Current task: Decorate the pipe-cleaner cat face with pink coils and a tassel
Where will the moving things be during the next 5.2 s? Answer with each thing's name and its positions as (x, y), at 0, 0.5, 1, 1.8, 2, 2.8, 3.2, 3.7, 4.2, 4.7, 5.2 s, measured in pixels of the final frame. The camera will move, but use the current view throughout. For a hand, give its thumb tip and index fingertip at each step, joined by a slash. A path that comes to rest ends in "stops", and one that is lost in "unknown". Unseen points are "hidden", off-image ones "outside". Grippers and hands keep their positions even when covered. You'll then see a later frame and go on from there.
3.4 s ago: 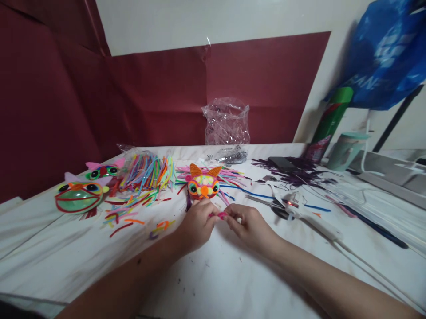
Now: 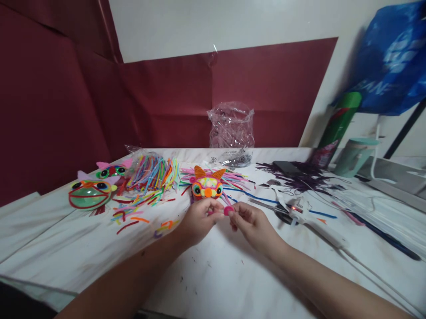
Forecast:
pink pipe-cleaner coil: (228, 211) (228, 211) (226, 215) (229, 208) (228, 210) (228, 216) (226, 220) (226, 226) (223, 212) (229, 223) (225, 219)
left hand: (222, 215)/(222, 212) (225, 218)/(224, 219) (222, 216)/(219, 222) (226, 215)/(226, 217) (225, 214)/(223, 218) (229, 220)/(220, 224) (230, 223)/(220, 225) (228, 229)/(221, 232) (225, 214)/(219, 218) (229, 223)/(226, 227) (228, 219)/(219, 223)
right hand: (227, 210)/(233, 221) (227, 209)/(233, 221) (227, 218)/(231, 226) (228, 208)/(233, 219) (227, 210)/(232, 221) (231, 221)/(234, 228) (231, 225)/(237, 233) (229, 219)/(221, 221) (232, 211)/(232, 220) (227, 212)/(232, 222) (238, 197)/(240, 202)

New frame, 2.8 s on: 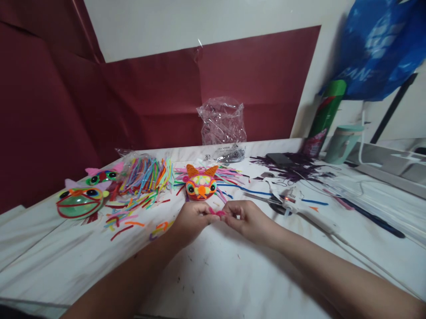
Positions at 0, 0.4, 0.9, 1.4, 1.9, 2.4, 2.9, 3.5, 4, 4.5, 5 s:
pink pipe-cleaner coil: (221, 214) (219, 217) (220, 223) (215, 209) (222, 220) (218, 216) (220, 216) (219, 214) (224, 221) (249, 198) (271, 178)
white hot glue gun: (299, 206) (299, 206) (299, 206) (299, 206) (299, 206) (299, 206) (308, 198) (318, 187) (307, 183) (306, 182) hidden
long blue pipe cleaner: (268, 194) (268, 194) (268, 194) (268, 194) (268, 194) (268, 194) (268, 194) (288, 168) (269, 192) (301, 193) (296, 194)
left hand: (222, 217)/(214, 222) (223, 220)/(214, 223) (221, 226)/(215, 230) (217, 212)/(212, 216) (222, 220)/(220, 225) (220, 216)/(212, 221) (221, 215)/(213, 222) (219, 214)/(212, 221) (224, 222)/(221, 230) (280, 192)/(284, 199) (272, 179)/(271, 186)
right hand: (224, 218)/(227, 224) (225, 222)/(231, 230) (222, 216)/(214, 219) (224, 208)/(224, 217) (219, 210)/(224, 219) (228, 193)/(231, 198) unknown

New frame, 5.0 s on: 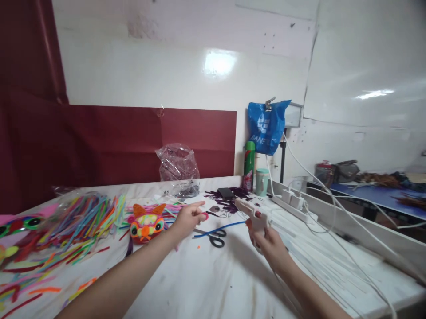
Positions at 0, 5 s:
pink pipe-cleaner coil: (204, 216) (152, 257)
left hand: (205, 217)/(203, 223) (151, 259)/(148, 268)

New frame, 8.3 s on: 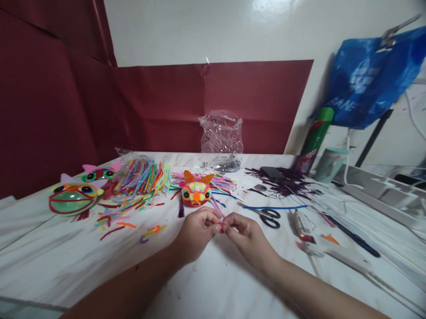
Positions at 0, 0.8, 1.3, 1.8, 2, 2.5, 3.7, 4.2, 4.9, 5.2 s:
pink pipe-cleaner coil: (222, 227) (223, 222) (224, 225) (224, 225) (222, 223) (222, 222) (210, 196) (226, 198) (226, 203) (228, 202)
cat face with orange ears: (196, 192) (196, 192) (196, 192) (196, 192) (196, 192) (196, 192) (194, 195) (205, 201) (207, 208) (209, 208)
left hand: (222, 226)/(220, 228) (222, 225)/(219, 228) (222, 228)/(220, 233) (223, 230)/(221, 231) (222, 227)/(222, 228) (220, 225)/(219, 229) (196, 209)/(189, 190) (204, 209)/(204, 193) (203, 209)/(202, 196) (207, 212)/(205, 198)
right hand: (222, 225)/(224, 232) (222, 223)/(221, 227) (224, 226)/(225, 235) (224, 226)/(225, 233) (223, 222)/(221, 222) (221, 225)/(221, 228) (207, 191)/(211, 197) (224, 195)/(225, 199) (225, 200)/(229, 206) (228, 202)/(232, 207)

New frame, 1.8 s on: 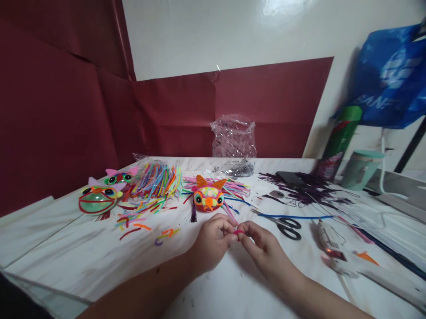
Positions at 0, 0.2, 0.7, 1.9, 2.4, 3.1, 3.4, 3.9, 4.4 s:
pink pipe-cleaner coil: (238, 232) (237, 230) (236, 229) (223, 201) (240, 204) (240, 209) stops
cat face with orange ears: (208, 198) (208, 198) (208, 198) (207, 199) (219, 206) (219, 213) (221, 214) stops
left hand: (237, 237)/(236, 238) (236, 234)/(236, 235) (235, 232)/(233, 236) (209, 214)/(201, 194) (217, 214)/(217, 198) (216, 214)/(215, 201) (220, 218)/(218, 203) stops
right hand: (239, 233)/(240, 241) (237, 229)/(235, 229) (235, 232)/(236, 235) (221, 196)/(225, 203) (238, 200)/(239, 205) (239, 206)/(243, 212) stops

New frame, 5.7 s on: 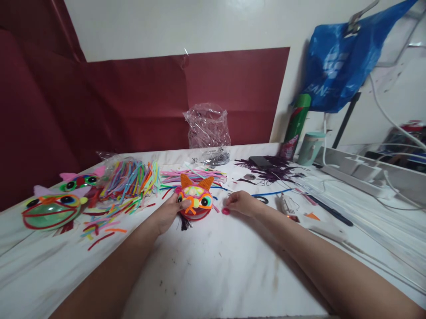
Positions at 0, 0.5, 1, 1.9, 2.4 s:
pink pipe-cleaner coil: (226, 211) (227, 215) (224, 207) (210, 213) (209, 212)
left hand: (189, 200)/(187, 191) (187, 190)/(184, 188) (196, 203)/(194, 193) (204, 215)/(206, 218) (204, 216)/(206, 216)
right hand: (227, 208)/(227, 210) (228, 213)/(227, 216) (222, 212)/(224, 212) (202, 219)/(202, 215) (206, 216)/(203, 211)

